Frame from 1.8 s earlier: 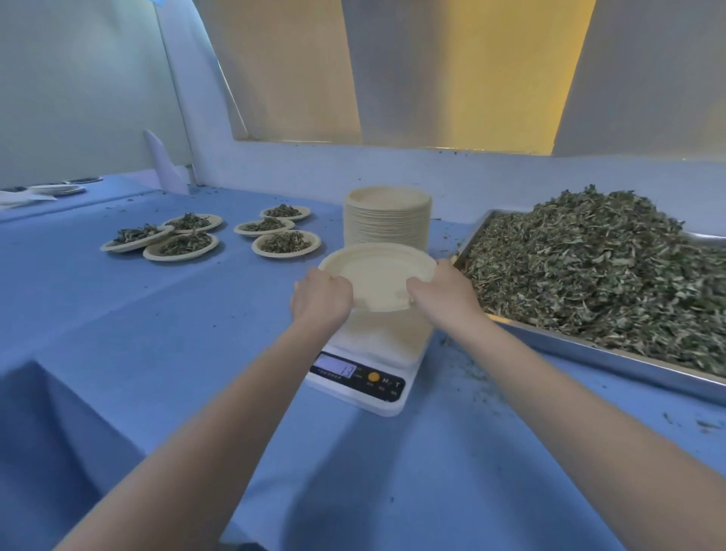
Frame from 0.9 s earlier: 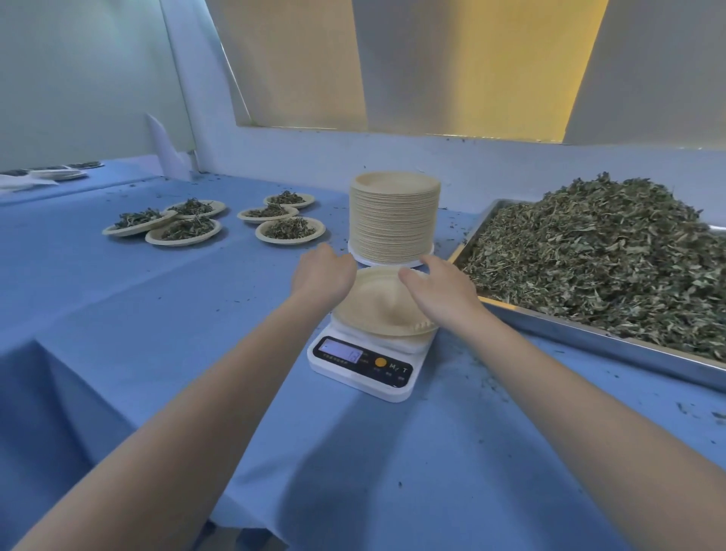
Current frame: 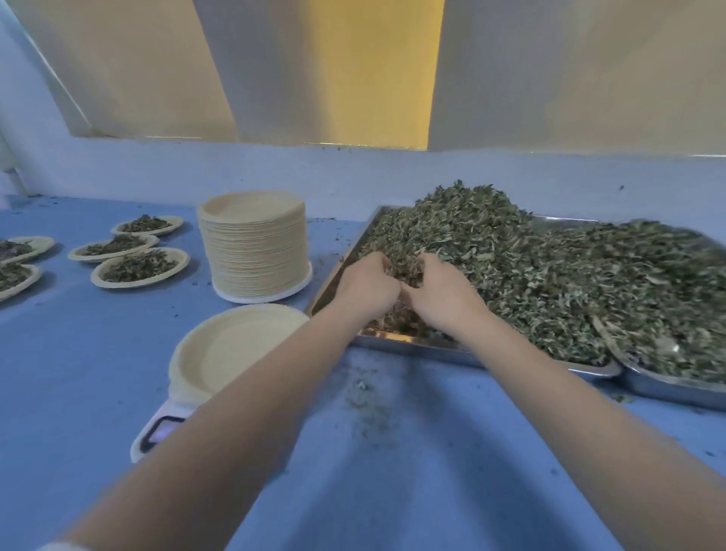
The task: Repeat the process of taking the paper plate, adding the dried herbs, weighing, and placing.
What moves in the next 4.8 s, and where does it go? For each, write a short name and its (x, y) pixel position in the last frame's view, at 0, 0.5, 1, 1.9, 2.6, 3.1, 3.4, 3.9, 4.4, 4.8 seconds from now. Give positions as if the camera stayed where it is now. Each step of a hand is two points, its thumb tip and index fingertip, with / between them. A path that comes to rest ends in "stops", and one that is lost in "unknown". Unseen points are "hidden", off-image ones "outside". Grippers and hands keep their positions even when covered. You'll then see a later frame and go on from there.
handful of dried herbs: hidden (483, 252) (442, 240) (262, 334) (256, 339) stops
pinch of dried herbs: hidden hidden hidden hidden hidden hidden (242, 302) (259, 261) (286, 251) (290, 266)
left hand: (382, 279)/(385, 256) (472, 275)/(471, 237) (434, 258)/(431, 223) (215, 318)/(237, 310) (217, 303)/(240, 301) (219, 296)/(239, 294) (221, 290)/(241, 287) (238, 248)/(257, 254) (269, 239)/(284, 247) (270, 247)/(291, 258)
right hand: (392, 281)/(420, 256) (478, 277)/(503, 232) (439, 244)/(443, 226) (232, 287)/(255, 295) (241, 283)/(244, 299) (236, 351)/(243, 325) (236, 304)/(232, 300) (259, 248)/(254, 256) (291, 241)/(289, 249) (288, 256)/(279, 259)

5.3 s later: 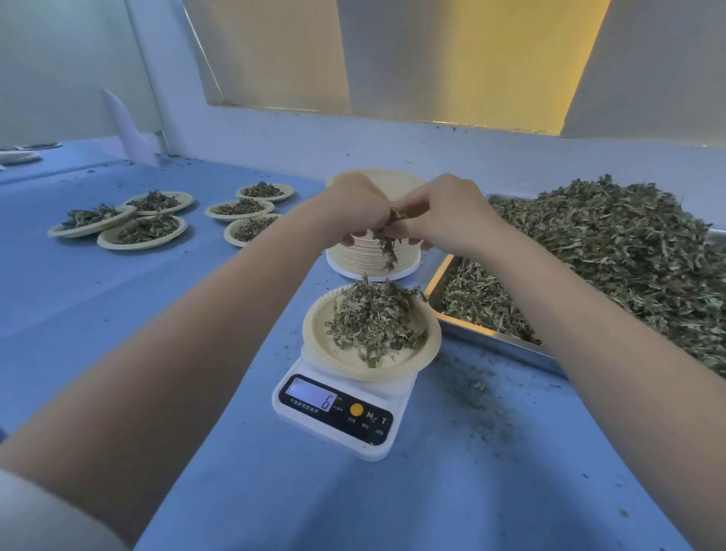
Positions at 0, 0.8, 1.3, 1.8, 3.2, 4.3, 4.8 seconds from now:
paper plate: (372, 333) (372, 333) (372, 333) (372, 333) (369, 332) (287, 269) (204, 302)
handful of dried herbs: (374, 319) (374, 319) (374, 319) (374, 319) (374, 317) (287, 253) (203, 291)
pinch of dried herbs: (388, 239) (399, 224) (407, 218) (387, 230) hidden hidden hidden
left hand: (373, 217)/(390, 224) (380, 208)/(394, 220) (391, 204)/(405, 212) (356, 218)/(384, 214) (331, 293)/(328, 299) (233, 227)/(240, 224) (155, 274)/(151, 270)
right hand: (381, 228)/(384, 222) (392, 219)/(391, 211) (406, 213)/(402, 207) (383, 225)/(379, 221) (401, 404)/(398, 277) (300, 323)/(300, 204) (213, 336)/(212, 256)

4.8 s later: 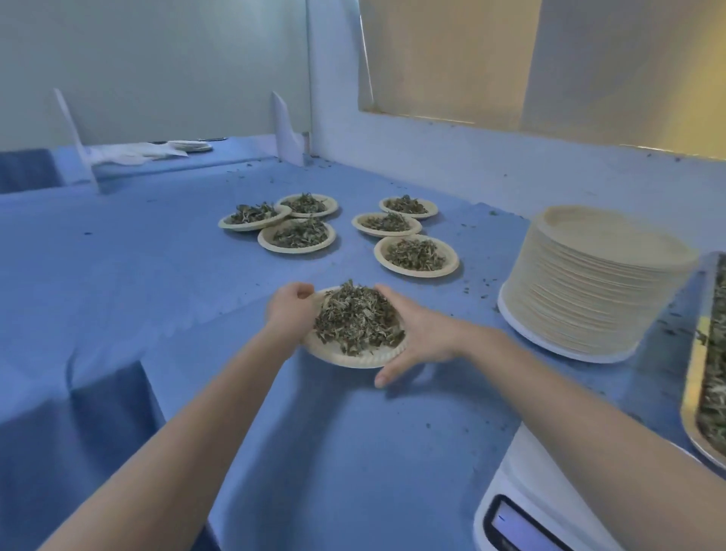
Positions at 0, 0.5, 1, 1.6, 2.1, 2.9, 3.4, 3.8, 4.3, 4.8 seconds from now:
paper plate: (356, 331) (344, 280) (345, 267) stops
paper plate: (614, 237) (614, 237) (614, 237) (614, 237) (603, 234) (668, 227) (635, 408) (612, 464) (615, 469) (615, 469)
handful of dried herbs: (357, 318) (343, 273) (343, 260) stops
left hand: (317, 292)/(311, 285) (300, 270)/(299, 257) (326, 269)/(310, 259) (550, 226)/(525, 214) (558, 241)/(517, 223) (582, 235)/(549, 226) (538, 400)/(506, 360) (543, 439)/(490, 398) (510, 371)/(521, 362) (687, 381)/(676, 354)
right hand: (374, 384)/(375, 283) (363, 305)/(381, 253) (399, 270)/(400, 245) (571, 224)/(575, 189) (647, 253)/(652, 250) outside outside (676, 483)/(712, 432) outside/(719, 377) outside

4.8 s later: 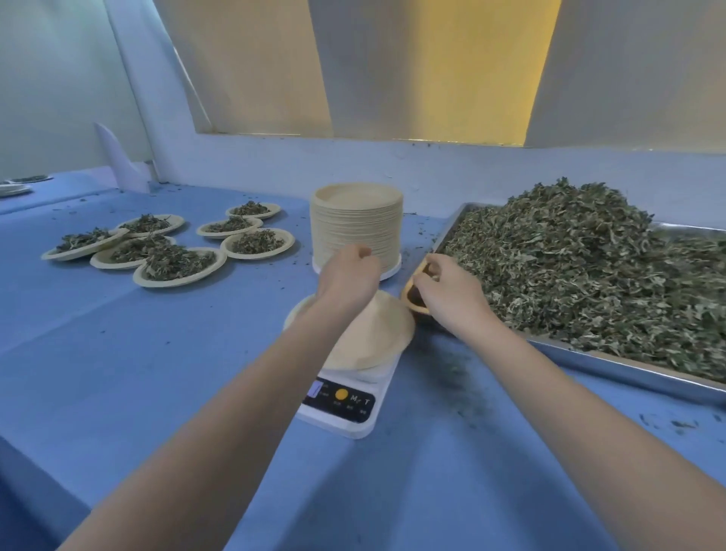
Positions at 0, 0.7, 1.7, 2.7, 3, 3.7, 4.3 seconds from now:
handful of dried herbs: hidden hidden hidden hidden (522, 307) (502, 242) (359, 323)
left hand: (368, 261)/(373, 251) (409, 276)/(414, 260) (297, 280)/(300, 282) (493, 278)/(487, 272) (502, 293)/(498, 299) (475, 249)/(486, 232) (313, 271)/(344, 271)
right hand: (419, 270)/(425, 251) (388, 330)/(401, 281) (360, 401)/(361, 283) (495, 286)/(501, 268) (509, 324)/(528, 315) (484, 253)/(483, 224) (340, 287)/(350, 272)

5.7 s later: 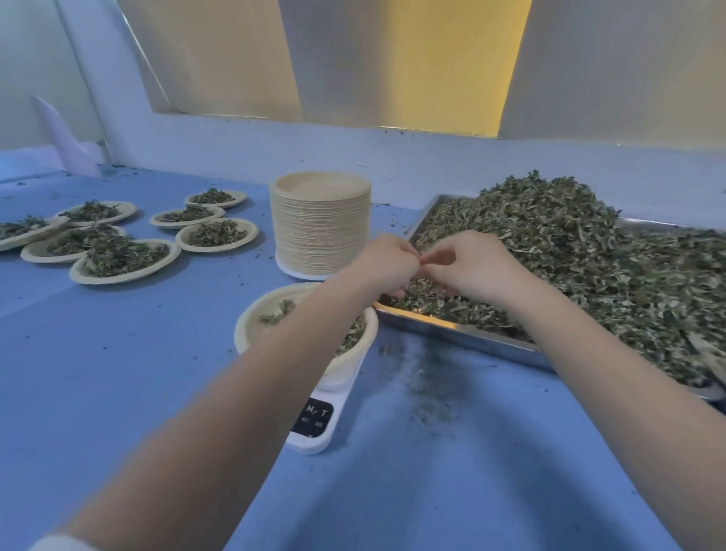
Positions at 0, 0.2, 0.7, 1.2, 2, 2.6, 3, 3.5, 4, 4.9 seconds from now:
left hand: (411, 264)/(424, 264) (425, 275)/(433, 284) (413, 286)/(417, 298) (371, 218)/(378, 218) (279, 260)/(289, 266) (261, 273)/(273, 280) (262, 266)/(281, 268) (257, 265)/(280, 263) (320, 251)/(333, 250) (315, 252)/(329, 251)
right hand: (416, 266)/(413, 267) (441, 303)/(441, 291) (408, 305)/(423, 307) (365, 243)/(380, 243) (303, 272)/(303, 278) (322, 278)/(328, 269) (328, 284)/(338, 267) (312, 284)/(314, 277) (385, 305)/(394, 298) (392, 282)/(389, 278)

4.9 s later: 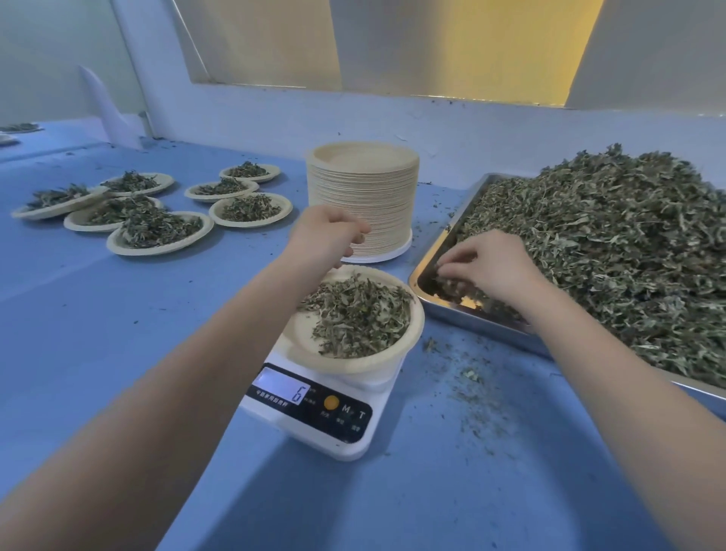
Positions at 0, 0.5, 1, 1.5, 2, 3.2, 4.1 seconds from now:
paper plate: (352, 319) (352, 319) (352, 319) (352, 319) (352, 319) (354, 315) (222, 276)
handful of dried herbs: (358, 315) (358, 315) (358, 315) (358, 315) (358, 315) (357, 312) (227, 273)
left hand: (353, 232)/(369, 230) (300, 230)/(316, 229) (284, 255)/(295, 246) (281, 255)/(284, 259) (284, 261)/(290, 266) (314, 262)/(326, 276) (167, 265)/(167, 261)
right hand: (438, 269)/(435, 264) (359, 247)/(348, 231) (379, 242)/(377, 232) (381, 293)/(379, 242) (398, 340)/(381, 253) (402, 381)/(379, 263) (268, 292)/(271, 252)

